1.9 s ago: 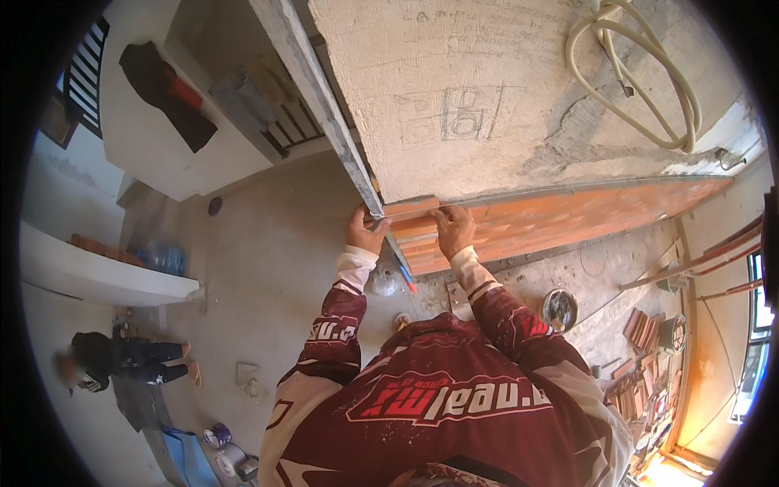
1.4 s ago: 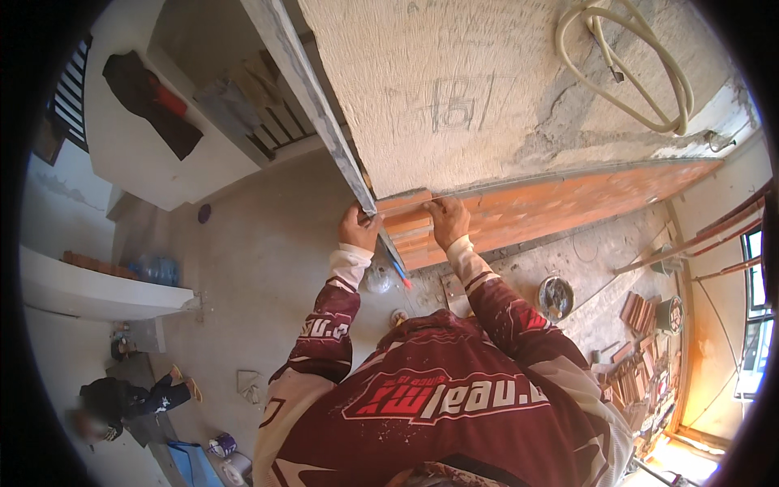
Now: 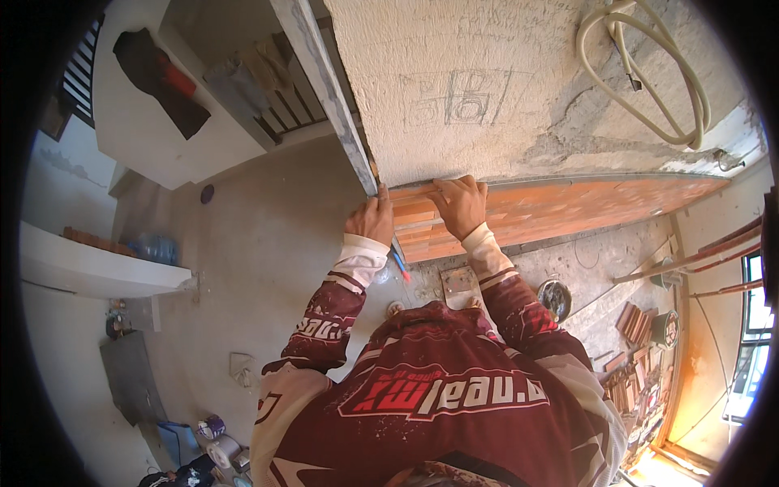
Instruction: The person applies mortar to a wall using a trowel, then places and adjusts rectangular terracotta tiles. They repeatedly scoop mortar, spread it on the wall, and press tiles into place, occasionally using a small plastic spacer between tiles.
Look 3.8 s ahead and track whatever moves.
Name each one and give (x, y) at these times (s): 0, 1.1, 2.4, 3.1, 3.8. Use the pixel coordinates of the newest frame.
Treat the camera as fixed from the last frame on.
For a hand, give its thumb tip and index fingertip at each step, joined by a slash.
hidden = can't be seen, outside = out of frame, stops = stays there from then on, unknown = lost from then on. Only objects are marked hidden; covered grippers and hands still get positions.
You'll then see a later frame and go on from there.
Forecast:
rectangular terracotta tile: (411, 191) (407, 194) (445, 176) (475, 308) (477, 347)
left hand: (387, 206)/(380, 187) (389, 198)/(381, 198) (387, 201)/(383, 198) (451, 294)/(454, 299) (470, 342)/(467, 342)
right hand: (432, 195)/(438, 184) (429, 193)/(439, 191) (481, 178)/(483, 170) (493, 329)/(498, 316) (546, 320)/(547, 323)

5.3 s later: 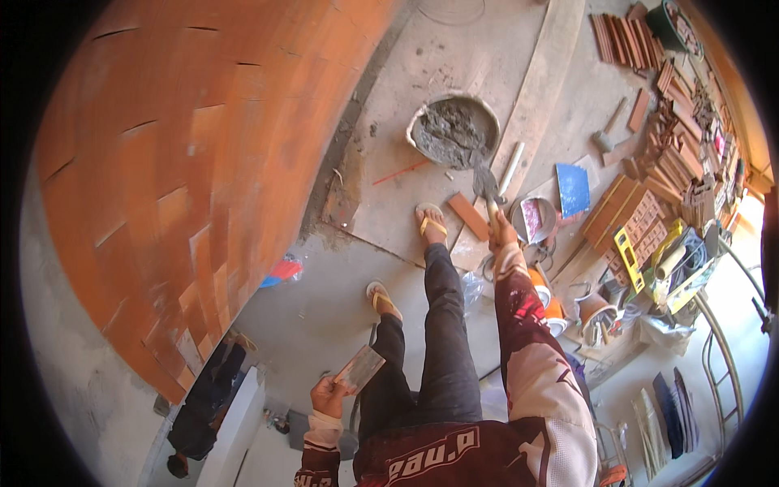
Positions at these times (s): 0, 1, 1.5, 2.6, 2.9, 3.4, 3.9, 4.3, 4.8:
rectangular terracotta tile: (360, 369) (301, 374) (298, 377) (298, 391) stops
pointed trowel with wooden handle: (488, 192) (154, 438) (146, 421) (158, 426) (151, 416) (139, 393) (132, 406) (181, 399) (165, 393)
left hand: (344, 381)/(345, 379) (300, 385)/(307, 380) (298, 385)/(302, 380) (301, 399)/(306, 397) stops
right hand: (500, 207)/(488, 220) (180, 440)/(155, 436) (162, 452)/(147, 448) (163, 442)/(154, 439) (156, 436)/(148, 436) (148, 420)/(137, 419) (157, 448)/(138, 446) (222, 415)/(197, 408) (219, 416)/(197, 401)

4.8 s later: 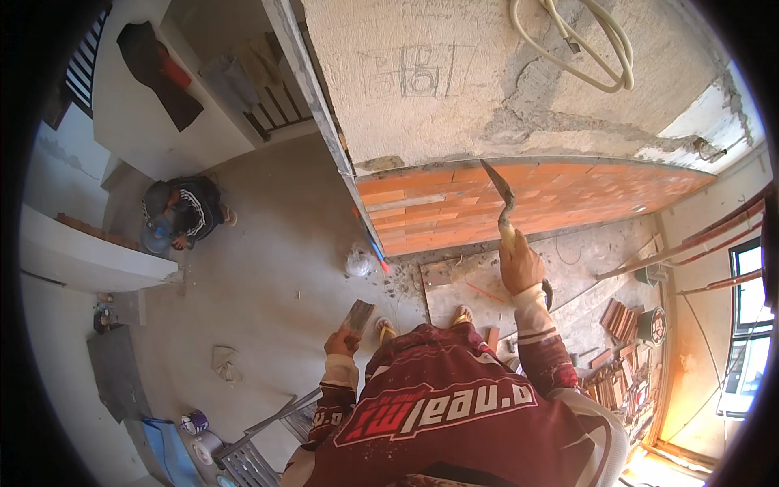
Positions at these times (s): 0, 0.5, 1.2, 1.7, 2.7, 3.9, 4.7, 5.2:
rectangular terracotta tile: (357, 318) (363, 316) (364, 323) (368, 322) (362, 319) (357, 319) (383, 364) (378, 376)
pointed trowel with wooden handle: (506, 201) (430, 212) (428, 198) (498, 201) (544, 242) (492, 252) (444, 366) (447, 371)
left hand: (344, 327)/(347, 328) (349, 324)/(351, 325) (351, 331)/(353, 331) (355, 330)/(356, 330) (353, 331)/(354, 328) (346, 329)/(346, 329) (373, 366)/(370, 372) (365, 378)/(362, 384)
right hand: (500, 246)/(513, 229) (442, 261)/(453, 239) (436, 244)/(446, 213) (495, 251)/(509, 225) (526, 282)/(537, 278) (492, 293)/(502, 290) (444, 395)/(455, 385) (443, 408)/(453, 407)

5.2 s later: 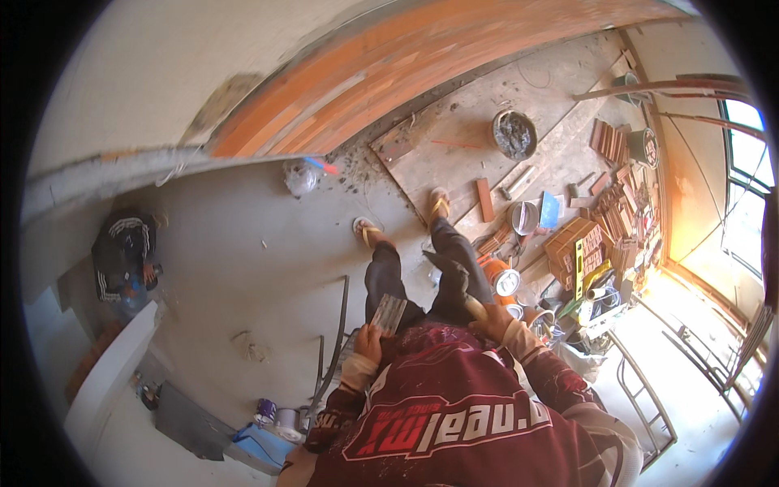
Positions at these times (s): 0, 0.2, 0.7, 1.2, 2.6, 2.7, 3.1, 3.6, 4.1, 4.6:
rectangular terracotta tile: (387, 315) (385, 316) (399, 313) (387, 230) (437, 141) (448, 139) (467, 140) (416, 149) (412, 154) (474, 122)
pointed trowel with wooden handle: (458, 278) (453, 257) (468, 244) (533, 161) (517, 163) (519, 164) (525, 155) (536, 157) (520, 150) (525, 151)
left hand: (375, 327)/(376, 332) (373, 330)/(375, 336) (397, 330)/(391, 333) (382, 240)/(378, 245) (425, 144)/(428, 150) (437, 141)/(439, 146) (454, 141)/(455, 147) (405, 156)/(408, 159) (401, 160)/(404, 163) (467, 125)/(467, 129)
right hand: (470, 325)/(480, 315) (465, 306)/(475, 292) (493, 283)/(492, 283) (536, 169)/(538, 174) (527, 179)/(520, 185) (529, 180)/(521, 186) (526, 172)/(531, 168) (537, 159)/(543, 162) (526, 157)/(526, 168) (525, 173)/(526, 166)

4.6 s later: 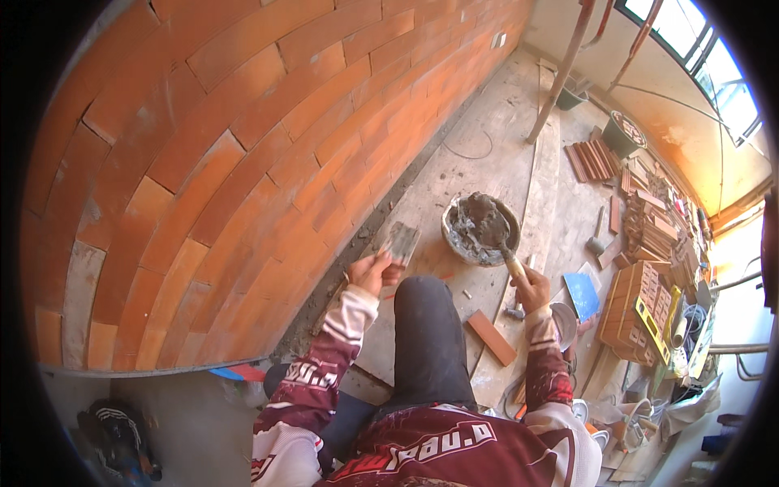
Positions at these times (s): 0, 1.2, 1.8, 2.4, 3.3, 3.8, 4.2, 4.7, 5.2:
rectangular terracotta tile: (397, 245) (420, 181) (331, 227) (243, 288) (209, 326) (288, 349) (309, 345) (327, 334) (334, 331)
pointed trowel with wooden handle: (500, 241) (517, 238) (502, 236) (494, 283) (494, 283) (499, 252) (510, 241) (519, 281) (511, 267)
left hand: (387, 254)/(394, 260) (407, 201)/(410, 206) (299, 249)/(307, 250) (208, 314)/(216, 309) (180, 356)/(192, 337) (265, 366)/(275, 361) (280, 362)/(291, 346) (296, 349)/(308, 338) (304, 345)/(316, 341)
right hand: (517, 271)/(514, 261) (506, 283)/(520, 267) (501, 254)/(511, 242) (269, 274)/(267, 249) (271, 256)/(264, 237) (504, 257)/(522, 262) (515, 261)/(524, 264) (528, 312)/(529, 304) (525, 282)/(517, 289)

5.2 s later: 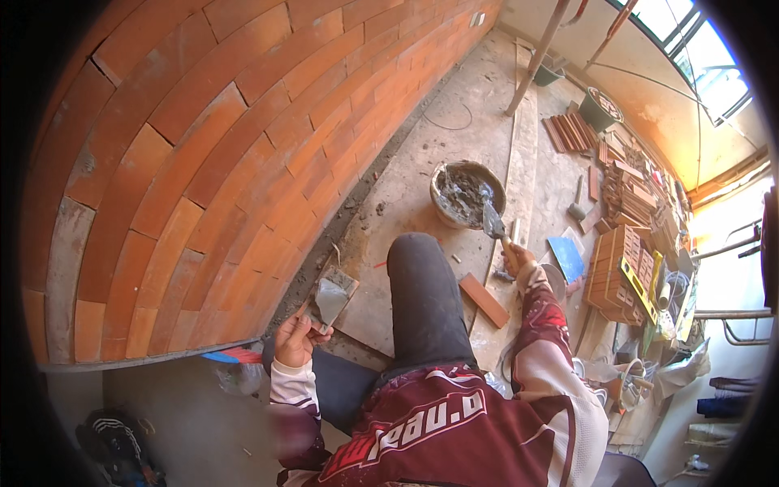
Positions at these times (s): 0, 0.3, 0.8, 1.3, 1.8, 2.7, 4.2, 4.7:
rectangular terracotta tile: (331, 297) (336, 279) (320, 269) (313, 285) (314, 288) (312, 296) (323, 300) (287, 301)
pointed trowel with wooden handle: (497, 228) (519, 246) (377, 237) (360, 262) (358, 285) (485, 193) (445, 187) (451, 227)
left hand: (302, 315)/(314, 310) (319, 302)/(321, 287) (311, 288)/(323, 293) (309, 297)/(321, 302) (305, 297)/(318, 304) (285, 318)/(296, 311) (292, 321)/(302, 311) (254, 330)/(266, 331)
right hand: (511, 242)/(503, 250) (525, 269)/(527, 284) (425, 257)/(423, 240) (414, 267)/(411, 257) (409, 285)/(404, 273) (501, 229)/(513, 220) (438, 197)/(452, 192) (311, 268)/(297, 258)

